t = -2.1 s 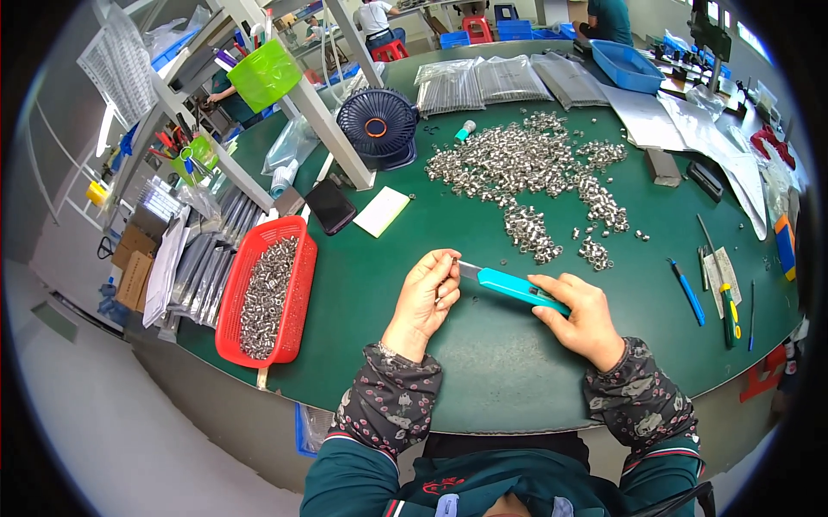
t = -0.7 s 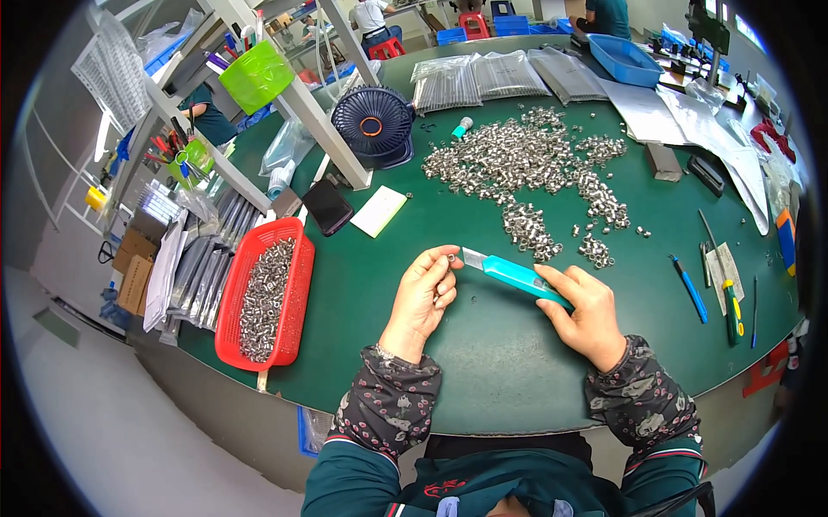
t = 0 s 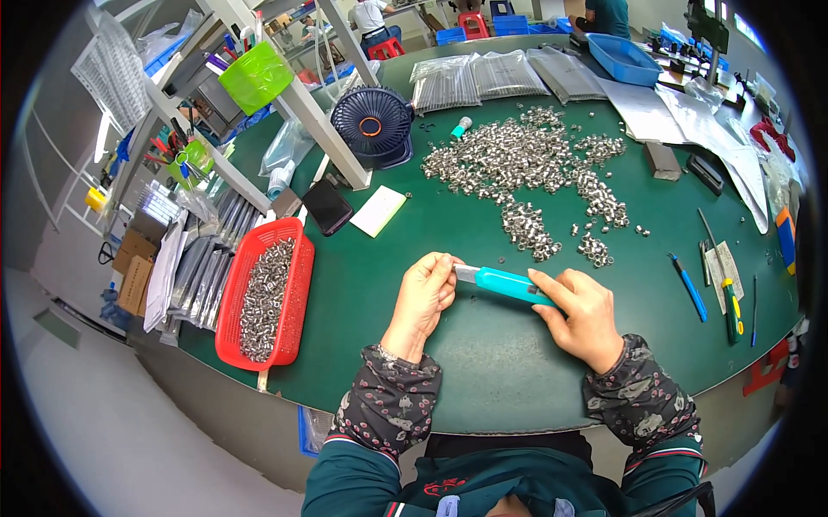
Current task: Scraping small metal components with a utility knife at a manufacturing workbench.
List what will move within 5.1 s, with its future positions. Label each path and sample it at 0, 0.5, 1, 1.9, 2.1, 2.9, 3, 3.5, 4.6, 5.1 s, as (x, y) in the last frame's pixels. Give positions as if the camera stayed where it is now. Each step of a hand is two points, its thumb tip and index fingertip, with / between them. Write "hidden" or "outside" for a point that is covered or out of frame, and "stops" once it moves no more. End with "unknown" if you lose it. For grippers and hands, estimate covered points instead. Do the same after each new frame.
teal utility knife: (512, 286) (524, 270) (520, 274) (512, 285) (524, 269) (514, 284) (513, 287) (564, 226) (516, 283) (513, 289)
handful of small metal components: (452, 268) (444, 265) (445, 264) (450, 269) (447, 266) (451, 263) (452, 266) (493, 256) (446, 258) (452, 266)
left hand: (444, 255)/(458, 265) (434, 249)/(453, 265) (437, 253)/(451, 251) (442, 256)/(447, 268) (437, 252)/(444, 267) (441, 256)/(453, 253) (444, 258)/(455, 256) (494, 245)/(490, 249) (438, 255)/(445, 252) (446, 259)/(453, 260)
right hand: (542, 309)/(536, 275) (550, 298)/(549, 263) (547, 301)/(545, 268) (543, 308)/(538, 275) (549, 299)/(547, 264) (543, 308)/(538, 272) (542, 310)/(537, 275) (576, 263)/(585, 228) (540, 307)/(537, 274) (538, 312)/(532, 283)

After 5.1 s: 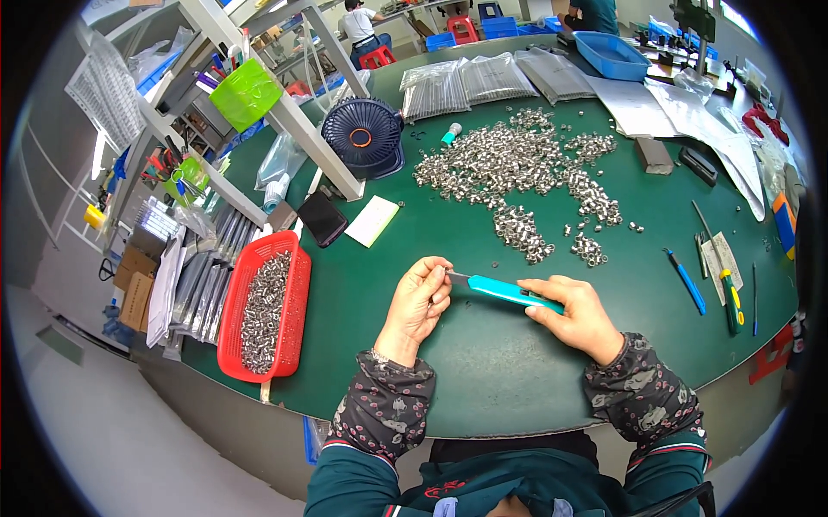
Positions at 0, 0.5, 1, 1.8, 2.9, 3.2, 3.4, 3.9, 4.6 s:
teal utility knife: (506, 292) (506, 291) (507, 289) hidden (523, 266) (515, 273) (510, 284) (505, 293) (511, 280)

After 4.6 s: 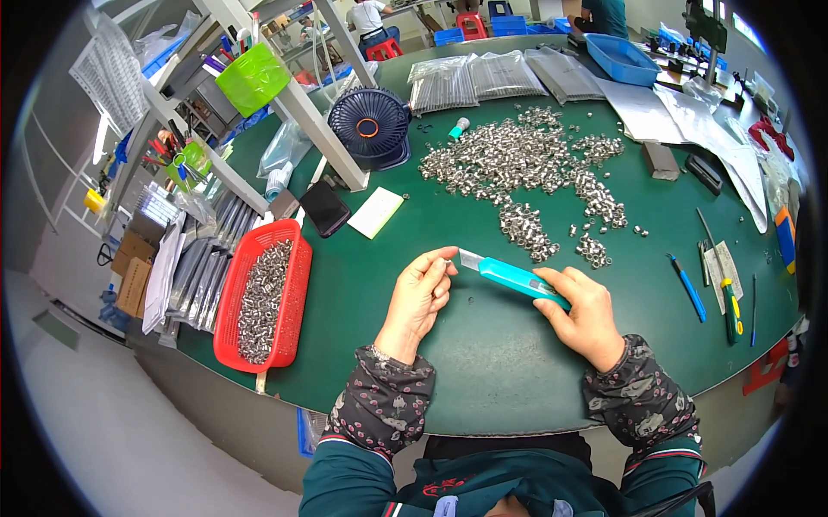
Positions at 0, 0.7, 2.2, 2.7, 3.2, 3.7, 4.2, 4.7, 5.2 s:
teal utility knife: (515, 278) (510, 274) (511, 287) (517, 276) (509, 290) (526, 264) (511, 288) stops
left hand: (440, 258)/(450, 254) (445, 264)/(451, 262) (435, 261)/(442, 260) (435, 261)/(446, 265) (439, 262)/(449, 261) (431, 259)/(443, 265) (437, 261)/(444, 259) (444, 264)/(451, 268) (439, 261)/(449, 276)
right hand: (543, 302)/(543, 273) (547, 300)/(547, 270) (538, 307)/(536, 282) (540, 304)/(541, 275) (537, 311)/(535, 286) (547, 295)/(551, 266) (537, 310)/(535, 284) (537, 311)/(534, 287) (542, 306)/(540, 278)

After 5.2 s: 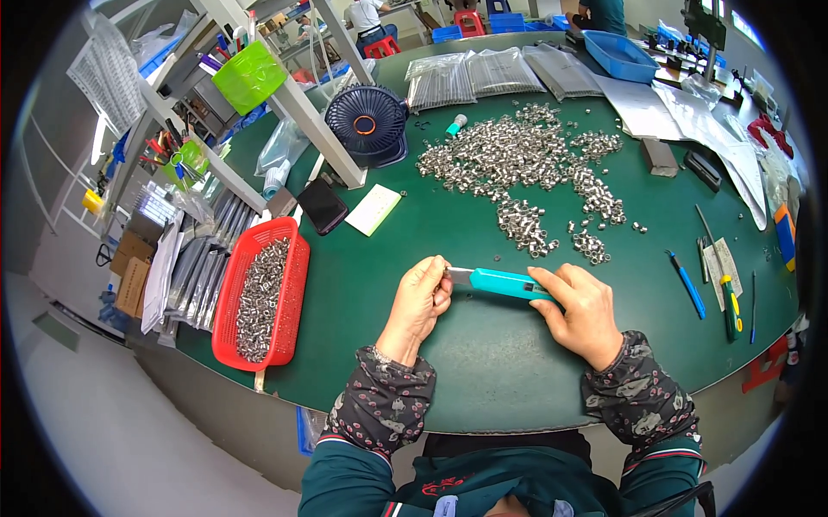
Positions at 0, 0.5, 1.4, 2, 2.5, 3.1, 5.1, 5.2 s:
teal utility knife: (506, 284) (514, 249) (509, 282) (508, 287) (500, 282) (503, 288) stops
left hand: (437, 258)/(447, 272) (430, 254)/(443, 271) (437, 259)/(448, 254) (441, 259)/(452, 258) (435, 256)/(442, 257) (440, 259)/(444, 258) (430, 255)/(444, 267) (429, 254)/(443, 267)
right hand: (541, 303)/(538, 274) (563, 287)/(542, 257) (539, 305)/(537, 276) (535, 308)/(531, 284) (535, 309)/(535, 278) (532, 311)/(531, 285) (539, 305)/(539, 275) (538, 306)/(537, 278)

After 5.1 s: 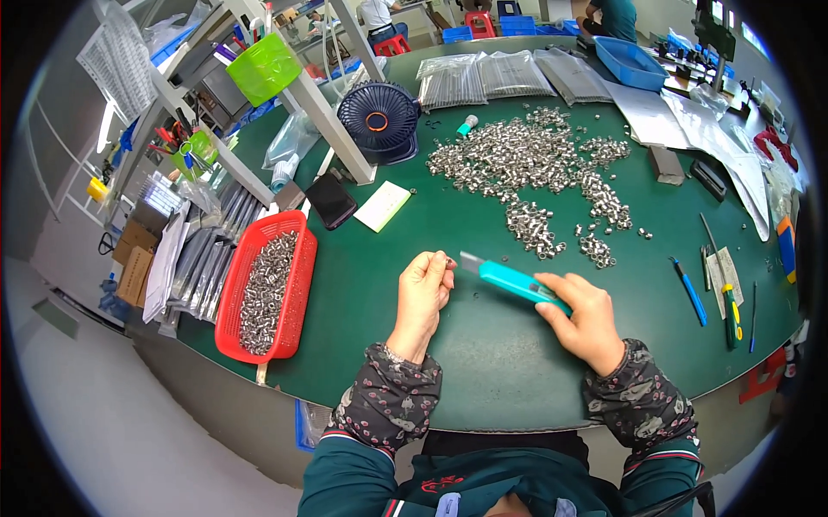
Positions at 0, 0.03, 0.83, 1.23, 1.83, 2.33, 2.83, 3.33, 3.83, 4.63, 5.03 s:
teal utility knife: (515, 283) (514, 286) (528, 263) (511, 284) (511, 274) (580, 212) (568, 218) (523, 266) (511, 290) (521, 274) (513, 283)
handful of small metal components: (449, 264) (450, 264) (436, 280) (435, 278) (440, 281) (446, 276) (452, 271) (458, 266) (453, 265) (438, 266) (448, 259)
left hand: (439, 252)/(452, 265) (438, 252)/(451, 265) (430, 251)/(446, 268) (425, 247)/(442, 272) (438, 252)/(442, 281) (513, 261)/(513, 267) (534, 260)/(527, 253) (453, 259)/(457, 260) (444, 255)/(451, 260) (434, 251)/(448, 249) (438, 253)/(446, 254)
right hand: (545, 306)/(546, 276) (545, 307)/(544, 279) (553, 293)/(556, 263) (541, 308)/(541, 278) (549, 304)/(550, 272) (591, 252)/(596, 228) (581, 255)/(585, 228) (545, 294)/(548, 267) (535, 313)/(532, 290) (547, 300)/(551, 271) (540, 308)/(542, 280)

